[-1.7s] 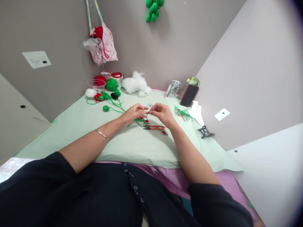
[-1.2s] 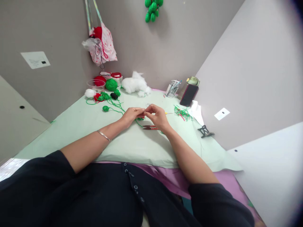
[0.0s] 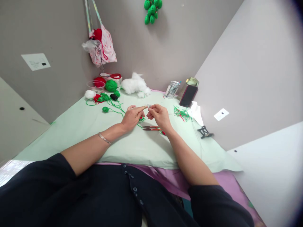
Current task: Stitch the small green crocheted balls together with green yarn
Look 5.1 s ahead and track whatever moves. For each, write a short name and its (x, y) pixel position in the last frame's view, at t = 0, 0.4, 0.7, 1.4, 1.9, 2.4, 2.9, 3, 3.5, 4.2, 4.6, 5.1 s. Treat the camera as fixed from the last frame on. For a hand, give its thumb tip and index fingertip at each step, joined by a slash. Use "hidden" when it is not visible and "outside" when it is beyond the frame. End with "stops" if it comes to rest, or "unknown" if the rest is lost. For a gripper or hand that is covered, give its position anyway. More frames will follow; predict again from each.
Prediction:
left hand: (142, 112)/(149, 109) (142, 112)/(149, 109) (142, 112)/(149, 113) (143, 112)/(149, 113) (142, 113)/(148, 114) (142, 114)/(148, 111) (142, 114)/(147, 110) (141, 114)/(147, 110) (142, 114)/(148, 110) (143, 112)/(147, 111) (145, 109)/(144, 109) (145, 109)/(143, 110)

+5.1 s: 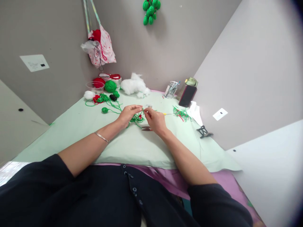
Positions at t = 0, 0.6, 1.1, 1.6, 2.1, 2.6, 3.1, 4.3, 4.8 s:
small red and green crocheted piece with yarn tail: (140, 117) (142, 110) (143, 111) (144, 109) (145, 113) (145, 115) (147, 118) (148, 119) (150, 119)
sewing needle: (147, 109) (147, 109) (146, 109) (147, 107) (152, 105) (153, 105) (153, 104) (150, 106) (153, 105)
left hand: (144, 109)/(142, 111) (142, 110)/(139, 111) (140, 109)/(137, 110) (144, 113)/(146, 105) (149, 115)/(148, 114) (149, 118)/(148, 117) (150, 122)/(150, 120) (140, 110)/(141, 111) (134, 115)/(134, 114)
right hand: (145, 112)/(144, 113) (147, 110)/(146, 112) (147, 111)/(145, 112) (147, 108)/(147, 110) (152, 105)/(153, 107) stops

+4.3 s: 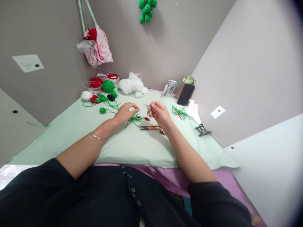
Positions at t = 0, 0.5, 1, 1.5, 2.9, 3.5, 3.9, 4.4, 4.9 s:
green crocheted ball with looped stem: (132, 118) (132, 117) (132, 112) (132, 113) (138, 118) stops
left hand: (138, 110)/(139, 111) (132, 115)/(133, 114) (137, 106)/(136, 105) (139, 102)/(139, 107) (144, 114)/(143, 114) (144, 113)/(144, 112) (142, 110)/(143, 111) (142, 111)/(146, 110) (142, 111)/(146, 111)
right hand: (151, 103)/(152, 106) (152, 103)/(152, 105) (149, 105)/(149, 106) (150, 106)/(149, 107) (151, 103)/(152, 105) (146, 109)/(148, 111) (147, 108)/(148, 111) (149, 105)/(149, 106) (146, 108)/(147, 109)

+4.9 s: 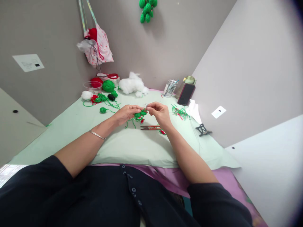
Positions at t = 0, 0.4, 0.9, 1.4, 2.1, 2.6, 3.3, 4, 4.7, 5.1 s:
right hand: (146, 108)/(148, 108) (147, 108)/(148, 108) (147, 108)/(148, 108) (146, 109)/(146, 110) (146, 109)/(145, 111) (146, 108)/(145, 110) (146, 108)/(145, 110) (146, 109)/(146, 115) (145, 108)/(141, 106) (141, 114)/(138, 113)

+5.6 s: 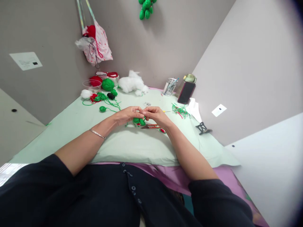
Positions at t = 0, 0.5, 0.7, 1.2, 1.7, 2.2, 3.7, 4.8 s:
green crocheted ball with looped stem: (136, 120) (137, 119) (137, 118) (138, 121) (138, 116) (139, 113) (141, 115) (137, 115)
sewing needle: hidden (146, 106) (146, 106) (148, 104) (154, 102) (146, 105) (146, 106) (144, 107)
left hand: (145, 116)/(143, 115) (145, 113)/(144, 115) (145, 113)/(144, 116) (147, 117)/(144, 118) (144, 109)/(142, 110) (141, 106)/(139, 105) (144, 109)/(142, 109) (142, 108)/(141, 106)
right hand: (142, 112)/(142, 116) (146, 107)/(146, 109) (145, 107)/(146, 111) (149, 103)/(150, 107) (154, 100)/(155, 101) (148, 105)/(149, 105) (145, 107)/(144, 109) (146, 110)/(143, 110)

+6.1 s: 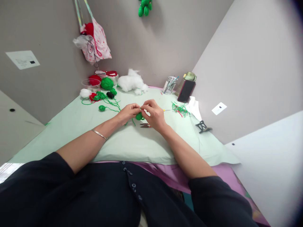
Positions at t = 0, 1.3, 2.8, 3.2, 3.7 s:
small red and green crocheted piece with yarn tail: hidden (142, 108) (144, 115) (139, 115) (136, 111)
green crocheted ball with looped stem: (139, 117) (137, 116) (144, 122) (137, 120) (136, 118)
left hand: (144, 111)/(141, 110) (143, 110)/(140, 109) (146, 111)/(145, 108) (144, 111)/(144, 112) (142, 105)/(142, 106)
right hand: (143, 109)/(140, 110) (146, 102)/(147, 105) (144, 106)/(149, 107) (146, 105)/(150, 106) (143, 105)/(146, 107)

